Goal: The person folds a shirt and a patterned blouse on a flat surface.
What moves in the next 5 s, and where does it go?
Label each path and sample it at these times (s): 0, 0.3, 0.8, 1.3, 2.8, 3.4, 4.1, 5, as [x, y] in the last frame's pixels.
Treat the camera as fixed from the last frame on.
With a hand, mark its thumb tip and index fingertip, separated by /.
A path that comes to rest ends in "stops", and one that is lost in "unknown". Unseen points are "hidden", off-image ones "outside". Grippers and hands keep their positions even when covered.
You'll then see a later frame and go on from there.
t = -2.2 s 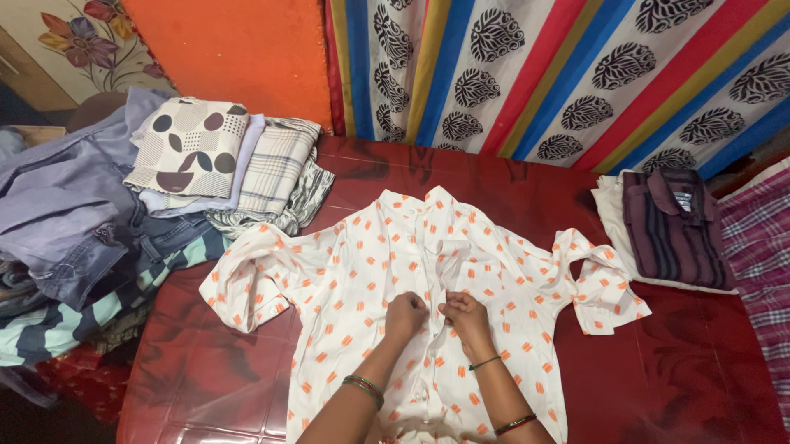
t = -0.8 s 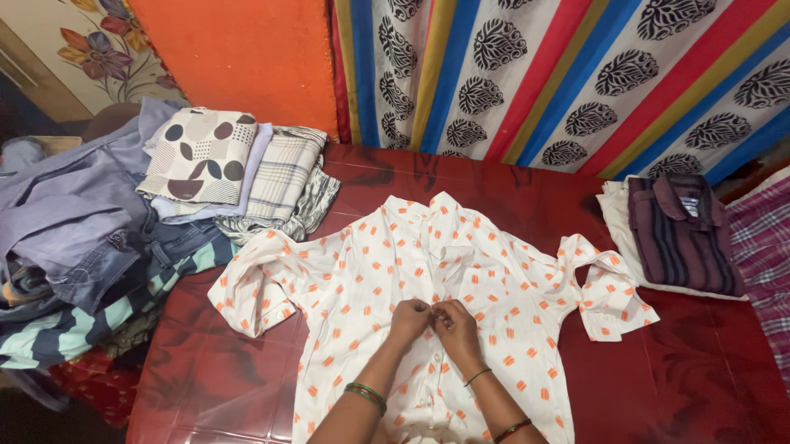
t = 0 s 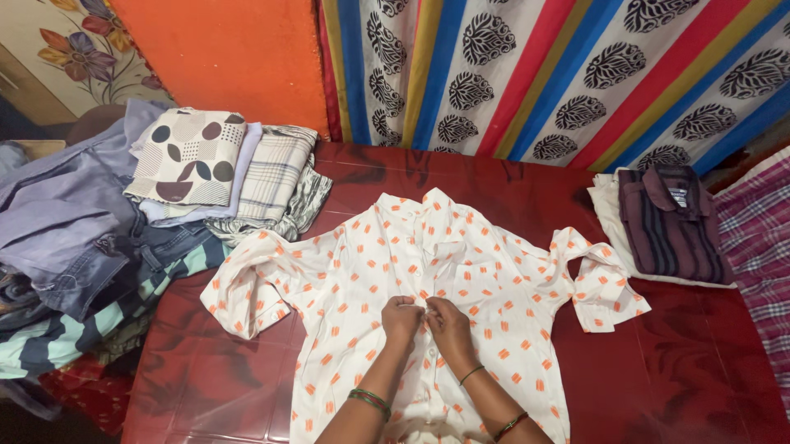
white shirt with orange print: [427, 317] [426, 318] [426, 317] [429, 360] [426, 314] [427, 308] [425, 310] [431, 306]
left hand: [422, 309]/[414, 302] [419, 310]/[410, 300] [357, 285]/[355, 283] [336, 407]/[331, 374] [400, 260]/[400, 246] [424, 274]/[424, 258] [434, 246]/[423, 221] [438, 257]/[417, 220]
right hand: [427, 316]/[429, 300] [428, 313]/[430, 301] [508, 288]/[505, 280] [539, 381]/[532, 384] [448, 231]/[456, 233] [426, 219]/[420, 218] [459, 201]/[463, 197] [436, 217]/[440, 207]

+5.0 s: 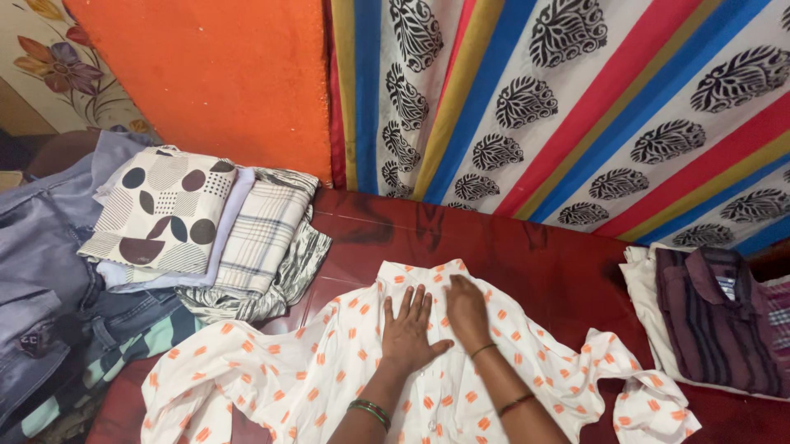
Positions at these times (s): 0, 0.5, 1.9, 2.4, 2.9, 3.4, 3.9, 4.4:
left hand: [450, 346]/[426, 295] [447, 344]/[424, 290] [414, 271]/[417, 268] [428, 302]/[422, 302] [413, 299]/[414, 301] [419, 301]/[418, 304] [422, 305]/[423, 304] [424, 307]/[426, 304]
right hand: [447, 289]/[453, 275] [428, 279]/[455, 261] [455, 273]/[451, 271] [446, 282]/[441, 276] [438, 311]/[449, 297] [435, 310]/[441, 303] [435, 309]/[438, 303] [433, 310]/[434, 297]

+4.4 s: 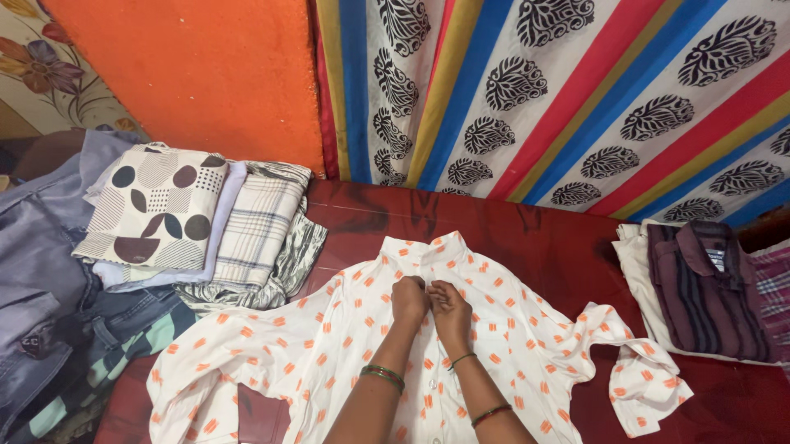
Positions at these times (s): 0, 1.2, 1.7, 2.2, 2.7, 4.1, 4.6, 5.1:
white shirt with orange print: [432, 382] [432, 381] [432, 380] [430, 381] [430, 383] [433, 381] [429, 365] [441, 367]
left hand: [422, 294]/[424, 291] [419, 289]/[417, 289] [416, 290]/[410, 281] [416, 289]/[404, 285] [371, 294]/[371, 280] [361, 284]/[344, 247] [411, 292]/[387, 256] [420, 319]/[416, 298]
right hand: [431, 297]/[432, 284] [426, 297]/[425, 287] [426, 297]/[424, 288] [425, 294]/[423, 287] [462, 289]/[458, 277] [439, 324]/[462, 300] [461, 279]/[483, 255] [461, 304]/[454, 296]

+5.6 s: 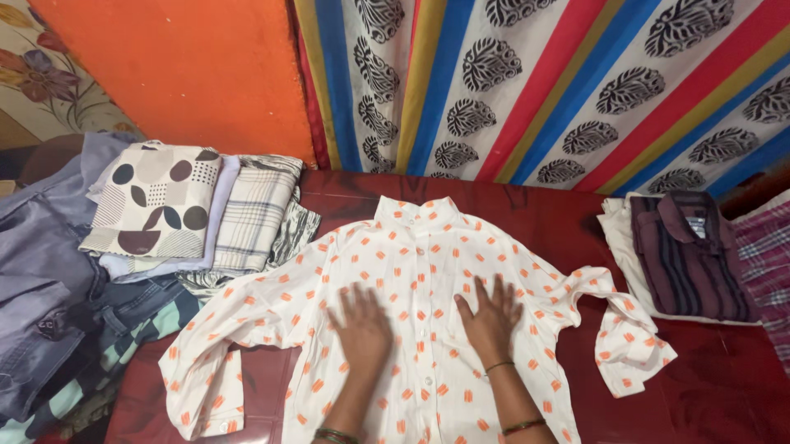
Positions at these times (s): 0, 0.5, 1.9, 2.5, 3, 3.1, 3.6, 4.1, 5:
white shirt with orange print: [427, 343] [427, 343] [427, 343] [427, 343] [427, 343] [427, 343] [441, 341] stops
left hand: [386, 308]/[371, 282] [380, 295]/[361, 275] [386, 407]/[365, 374] [419, 443]/[396, 398] outside/[420, 442] outside outside outside outside
right hand: [456, 296]/[471, 275] [464, 291]/[486, 267] [462, 398]/[491, 359] outside/[481, 395] outside outside outside outside outside

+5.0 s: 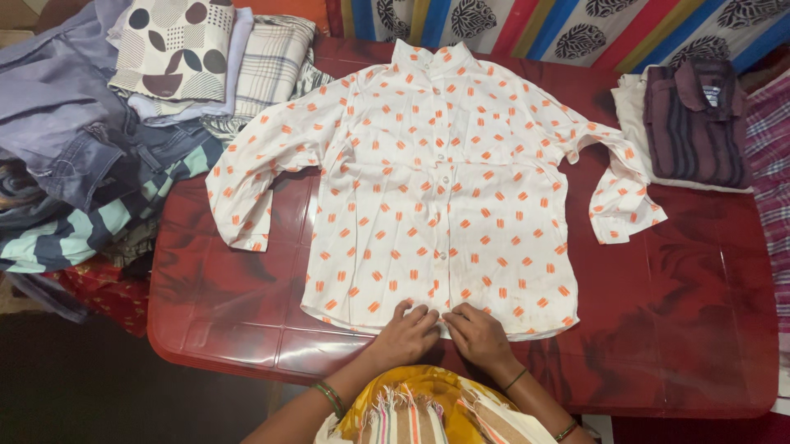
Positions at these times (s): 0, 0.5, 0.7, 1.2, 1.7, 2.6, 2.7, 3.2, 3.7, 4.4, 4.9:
white shirt with orange print: [441, 189] [441, 188] [443, 189] [447, 192] [452, 179] [447, 202] [441, 213] [450, 235] [434, 241] [451, 230] [435, 94]
left hand: [430, 342]/[433, 332] [439, 334]/[435, 322] [433, 330]/[438, 320] [458, 310]/[453, 306] [429, 151]/[429, 132] [388, 228]/[355, 197] [385, 241]/[351, 210] [319, 192]/[283, 198] [287, 212]/[290, 216] [270, 175]/[280, 165] outside
right hand: [448, 324]/[445, 315] [446, 330]/[444, 321] [448, 329]/[448, 321] [466, 293]/[461, 298] [513, 232]/[507, 234] [584, 216]/[583, 223] [586, 212]/[584, 221] [601, 241]/[602, 236] [605, 244]/[598, 247] [647, 220]/[655, 206] [680, 75]/[686, 51]

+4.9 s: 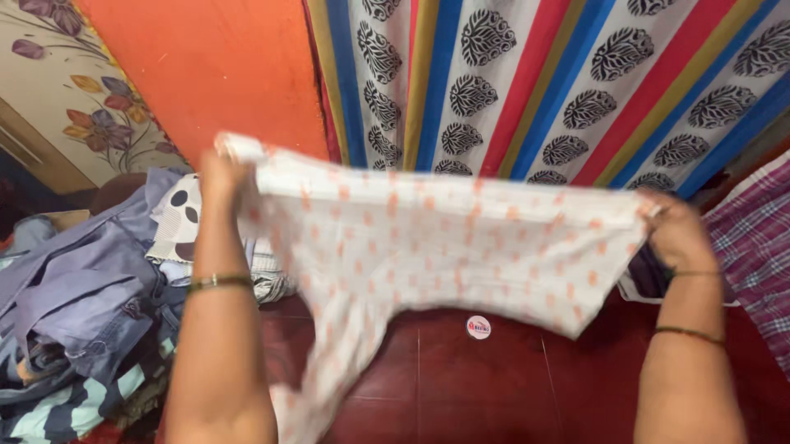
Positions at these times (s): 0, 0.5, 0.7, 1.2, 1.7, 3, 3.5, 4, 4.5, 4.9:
white shirt with orange print: [432, 234] [394, 181] [398, 279] [408, 321] [411, 321] [415, 319] [415, 316] [415, 268] stops
left hand: [251, 165]/[230, 156] [193, 186]/[176, 166] [248, 330]/[248, 318] [211, 390]/[224, 373] [265, 365]/[262, 349] [268, 366]/[275, 348] [277, 333]/[270, 344] [286, 281]/[281, 280] [299, 294]/[293, 290] [286, 290]/[286, 296]
right hand: [638, 211]/[638, 192] [629, 233]/[642, 210] [559, 312]/[570, 282] [572, 364]/[577, 324] [569, 354]/[574, 334] [552, 323]/[558, 316] [547, 311]/[548, 312] [536, 257]/[538, 260] [529, 255]/[537, 258] [559, 248]/[561, 251]

